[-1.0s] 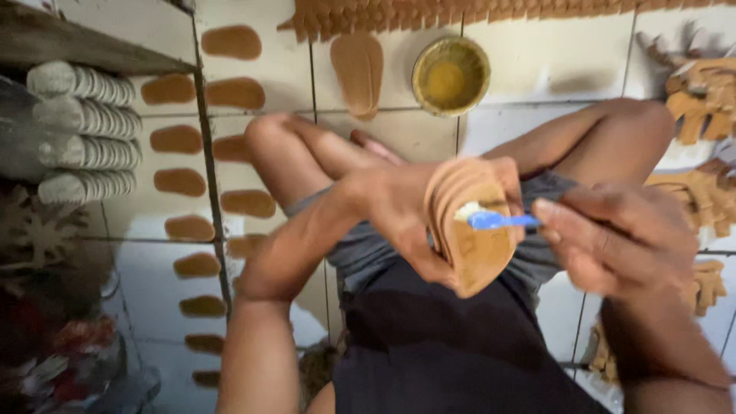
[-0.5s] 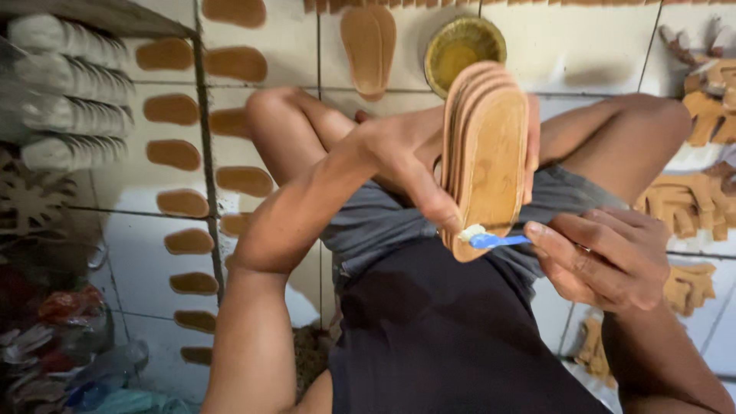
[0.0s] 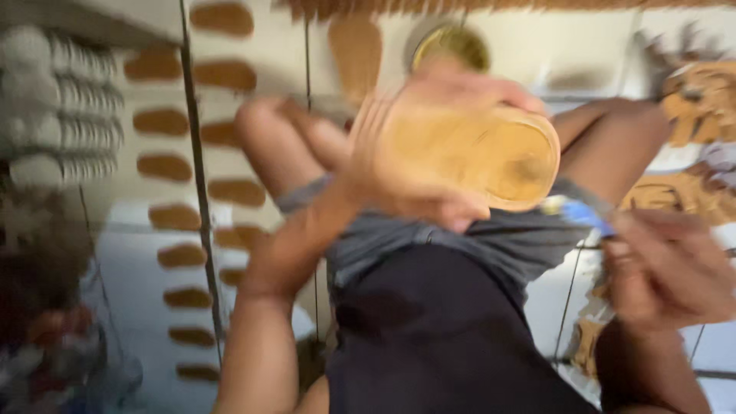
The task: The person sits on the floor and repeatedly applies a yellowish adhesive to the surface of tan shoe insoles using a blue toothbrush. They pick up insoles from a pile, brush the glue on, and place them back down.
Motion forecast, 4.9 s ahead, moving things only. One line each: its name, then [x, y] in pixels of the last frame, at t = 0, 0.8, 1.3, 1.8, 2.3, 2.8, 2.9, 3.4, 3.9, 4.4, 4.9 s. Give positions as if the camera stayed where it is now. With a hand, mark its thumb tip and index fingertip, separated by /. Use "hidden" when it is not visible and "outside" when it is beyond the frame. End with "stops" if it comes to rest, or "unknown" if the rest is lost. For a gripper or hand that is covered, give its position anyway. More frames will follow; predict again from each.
blue toothbrush: [584, 216] [466, 231] [514, 234] [466, 198] [426, 168] [394, 143] [372, 157] [462, 74] [579, 61] [515, 157] [542, 174]
stack of tan insoles: [449, 152] [444, 207] [440, 176] [215, 272] [253, 374] [295, 247] [355, 221] [402, 169] [364, 140] [475, 168] [473, 203]
tan insole: [471, 156] [471, 214] [456, 179] [221, 246] [242, 347] [242, 347] [242, 347] [242, 347] [242, 347] hidden hidden
left hand: [483, 231]/[520, 147] [504, 227]/[421, 200] [476, 197]/[430, 145] [229, 267]/[206, 253] [261, 358]/[264, 353] [294, 245]/[316, 235] [359, 211]/[380, 221] [398, 203]/[425, 143] [354, 169]/[394, 110] [441, 216]/[503, 161] [435, 256]/[493, 193]
right hand: [598, 239]/[598, 219] [533, 247]/[538, 225] [536, 242]/[536, 219] [501, 145]/[499, 130] [463, 153]/[465, 137] [390, 165]/[386, 138] [384, 181]/[374, 148] [475, 84]/[474, 77] [597, 87]/[600, 69] [557, 164]/[570, 143] [578, 179]/[584, 159]

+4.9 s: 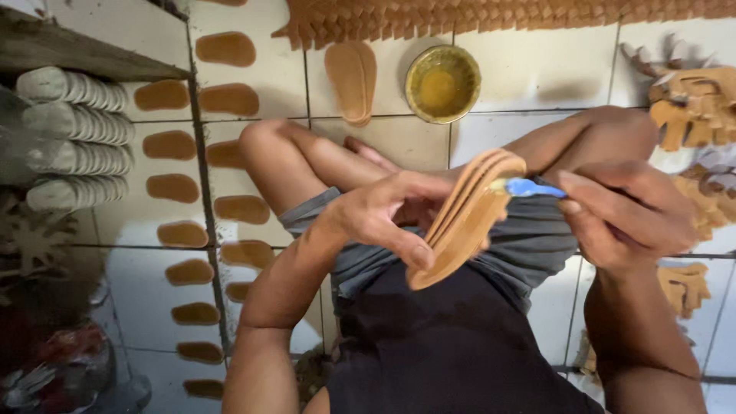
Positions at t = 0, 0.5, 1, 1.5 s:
blue toothbrush: [531, 189] [469, 218] [467, 229] [487, 234]
stack of tan insoles: [465, 219] [472, 172] [484, 170] [459, 201]
left hand: [430, 271]/[483, 208] [486, 226]/[444, 168] [509, 204]/[473, 151] [437, 264]/[492, 199]
right hand: [566, 193]/[570, 173] [519, 213]/[516, 197] [501, 235]/[500, 221] [527, 220]/[523, 214]

